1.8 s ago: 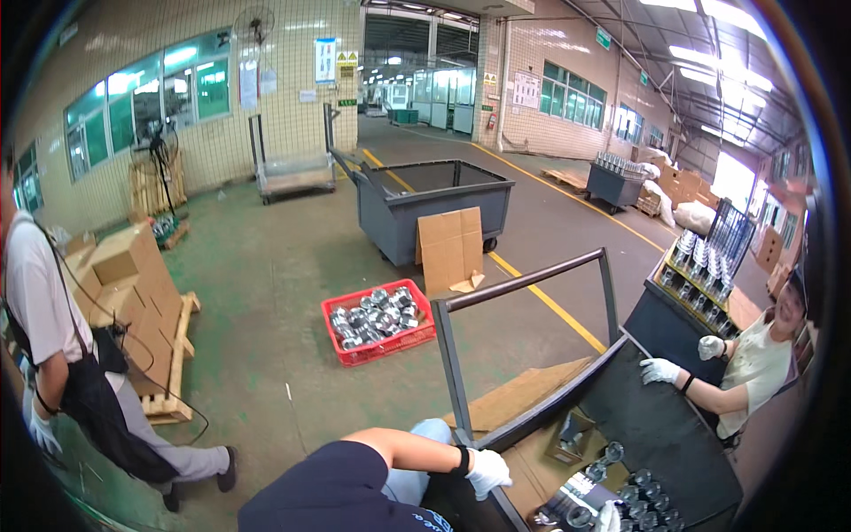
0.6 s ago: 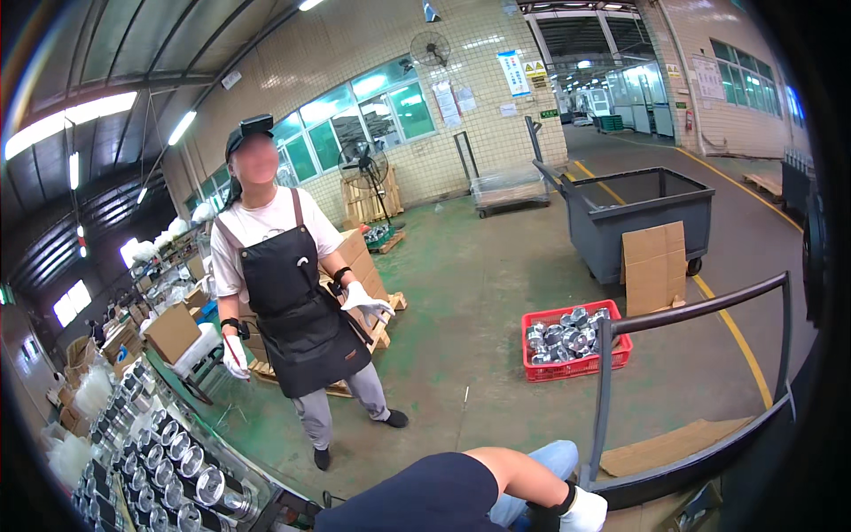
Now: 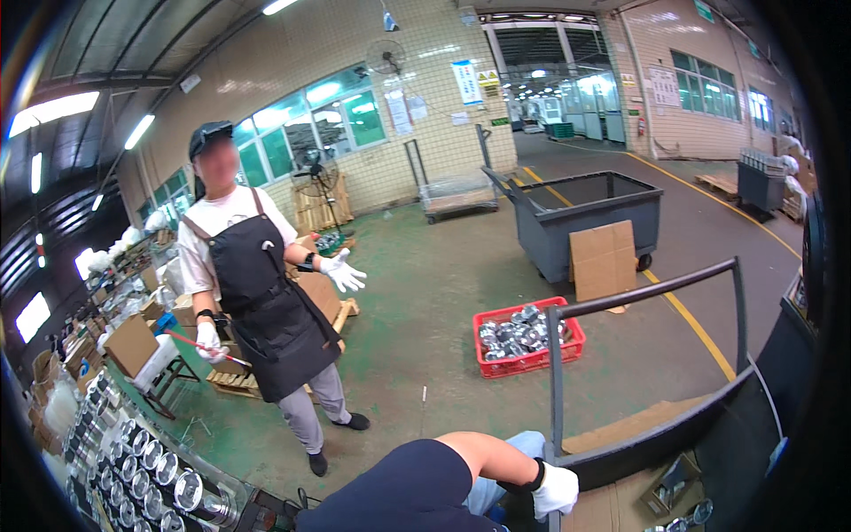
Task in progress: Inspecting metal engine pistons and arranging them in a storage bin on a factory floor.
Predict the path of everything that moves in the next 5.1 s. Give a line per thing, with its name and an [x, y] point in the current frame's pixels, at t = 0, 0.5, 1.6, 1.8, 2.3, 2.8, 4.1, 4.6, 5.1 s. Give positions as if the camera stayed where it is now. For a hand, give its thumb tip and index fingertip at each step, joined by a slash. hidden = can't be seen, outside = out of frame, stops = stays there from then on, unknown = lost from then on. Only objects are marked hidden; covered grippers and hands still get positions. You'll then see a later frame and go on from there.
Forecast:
metal piston with dark skirt: hidden outside [676, 522] [707, 493] [637, 499] [586, 513] [572, 509] stops
metal piston with dark skirt: hidden hidden outside outside outside outside outside outside [634, 527]
left hand: [537, 517]/[555, 510] [539, 518]/[558, 508] [537, 521]/[573, 512] [546, 515]/[580, 502] [526, 519]/[555, 515] [515, 514]/[558, 510] [522, 515]/[551, 502] [528, 514]/[557, 502] [531, 515]/[558, 504]
right hand: outside outside [693, 531]/[682, 531] unknown

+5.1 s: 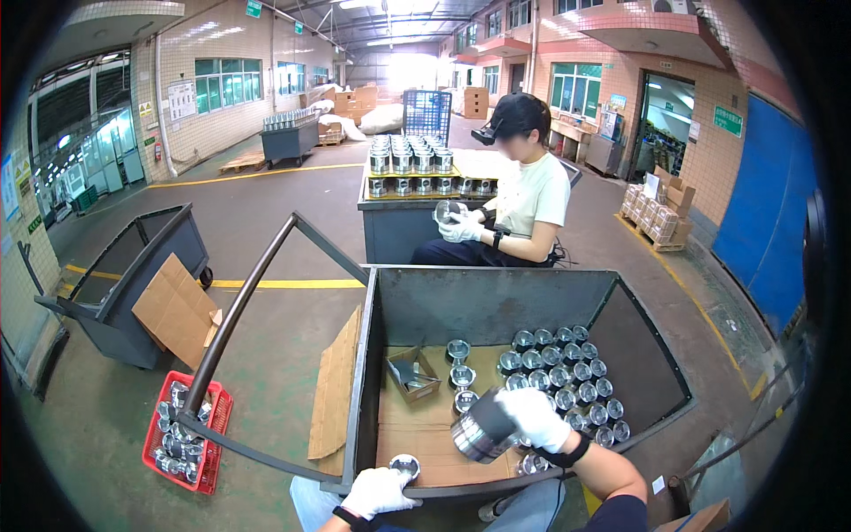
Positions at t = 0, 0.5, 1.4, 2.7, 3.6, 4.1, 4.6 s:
metal piston with dark skirt: [485, 428] [531, 467] [498, 508] [394, 493] [428, 513] [396, 502] [339, 515]
left hand: [417, 506]/[407, 481] [428, 507]/[431, 475] [456, 479]/[484, 493] [345, 468]/[377, 454] [398, 505]/[386, 454] [361, 498]/[372, 456] [300, 495]/[322, 488]
right hand: [497, 407]/[491, 406] [561, 450]/[538, 436] [546, 462]/[523, 461] [401, 524]/[430, 472] [444, 504]/[421, 500] [409, 492]/[399, 503] [457, 462]/[465, 449]

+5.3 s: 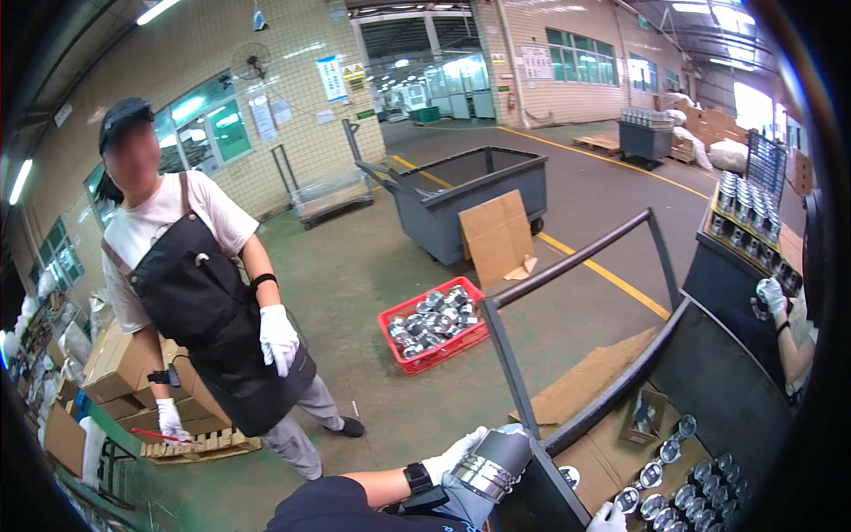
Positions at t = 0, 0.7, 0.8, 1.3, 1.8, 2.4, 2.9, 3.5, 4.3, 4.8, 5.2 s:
metal piston with dark skirt: [491, 464] [578, 485] [577, 494] [584, 496] [562, 488] [544, 480] [573, 467] [597, 512] [636, 433] [582, 464] [590, 452]
left hand: [482, 428]/[513, 441] [569, 455]/[583, 436] [561, 447]/[578, 433] [551, 430]/[576, 439] [499, 531]/[564, 457] [499, 522]/[552, 450] [537, 509]/[582, 451] [548, 519]/[604, 462] [541, 506]/[546, 490] [521, 511]/[533, 494] [526, 505]/[536, 485]
right hand: [606, 505]/[615, 506] [549, 502]/[580, 489] [552, 507]/[564, 493] [556, 511]/[555, 498] [534, 507]/[583, 499] [532, 501]/[585, 493] outside/[605, 510] outside [638, 454]/[632, 452] [575, 477]/[576, 477] [586, 511]/[587, 517]

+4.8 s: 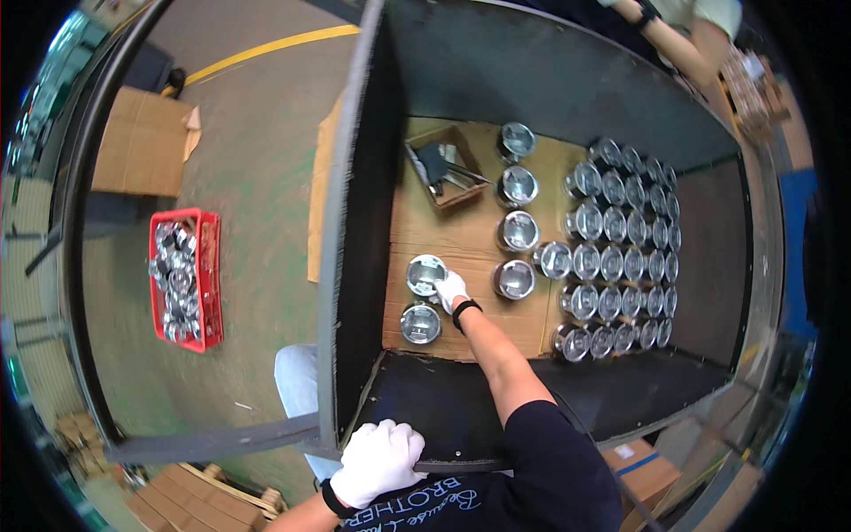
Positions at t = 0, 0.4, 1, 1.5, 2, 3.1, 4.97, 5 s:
metal piston with dark skirt: [553, 259] [553, 259] [553, 259] [553, 259] [549, 257] outside outside outside
left hand: [423, 471]/[412, 450] [420, 468]/[402, 446] [420, 462]/[404, 442] [419, 461]/[402, 441] [417, 462]/[404, 442] [433, 467]/[430, 429] [439, 494]/[485, 505] [431, 496]/[480, 514]
right hand: [434, 279]/[434, 273] [485, 321]/[492, 317] [539, 269]/[540, 267] [501, 281]/[496, 288] [543, 272]/[542, 269] [560, 491]/[576, 453] [548, 518]/[503, 503] outside/[487, 511]

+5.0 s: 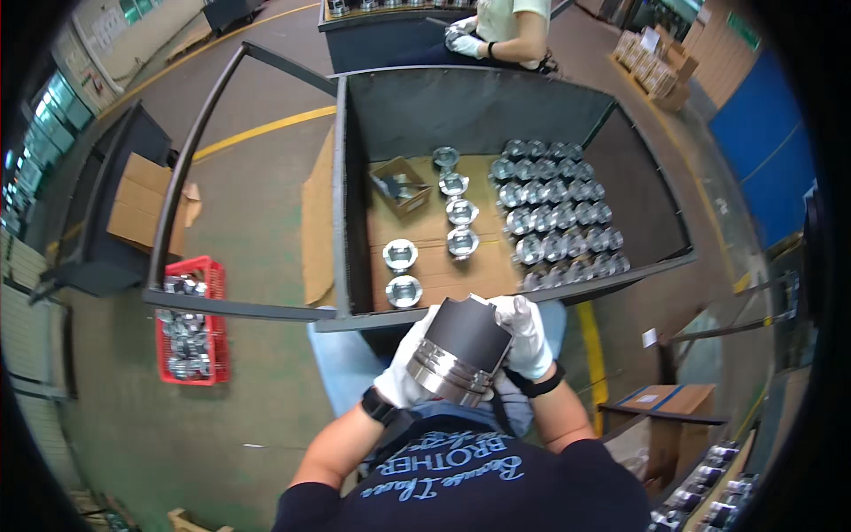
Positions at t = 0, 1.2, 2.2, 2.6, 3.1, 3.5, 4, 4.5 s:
metal piston with dark skirt: [460, 351] [396, 311] [398, 311] [396, 305] [384, 282] [387, 308] [400, 305] [368, 319]
black marker pen: hidden hidden hidden hidden hidden hidden [444, 158] [487, 340]
left hand: [427, 306]/[473, 312] [336, 291]/[363, 272] [364, 294]/[389, 282] [371, 303]/[387, 300] [337, 305]/[368, 307] [384, 324]/[390, 323] [378, 304]/[393, 294] [353, 303]/[392, 294]
right hand: [513, 300]/[483, 325] [410, 372]/[440, 308] [485, 123]/[488, 120] [426, 199]/[421, 199] [411, 214]/[417, 217] [404, 219]/[411, 219] [438, 184]/[442, 186] [493, 346]/[479, 339]

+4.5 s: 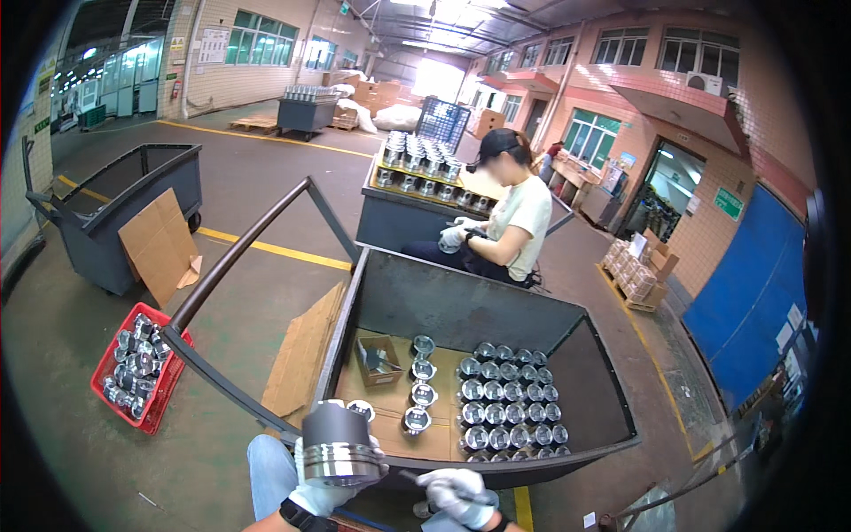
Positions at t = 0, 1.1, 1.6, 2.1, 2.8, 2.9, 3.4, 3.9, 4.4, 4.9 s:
metal piston with dark skirt: [338, 444] [194, 424] [197, 454] [207, 458] [145, 429] [103, 396] [108, 394] hidden hidden hidden
black marker pen: [428, 483] [324, 503] [296, 503] [357, 474] [387, 472] [379, 474] [352, 483] [315, 498] [311, 489] [382, 452]
left hand: [325, 430]/[360, 434] [184, 423]/[210, 403] [191, 449]/[177, 426] [189, 453]/[197, 437] [126, 431]/[133, 419] [94, 420]/[108, 407] [204, 458]/[221, 459] [192, 428]/[208, 428] [212, 432]/[243, 450] [336, 445]/[343, 423]
right hand: [432, 488]/[422, 482] [330, 527]/[326, 524] [270, 488]/[268, 485] [331, 462]/[325, 458] [363, 458]/[366, 446] [355, 462]/[355, 450] [334, 478]/[333, 462] [305, 497]/[296, 484] [323, 483]/[295, 480] [420, 445]/[403, 447]

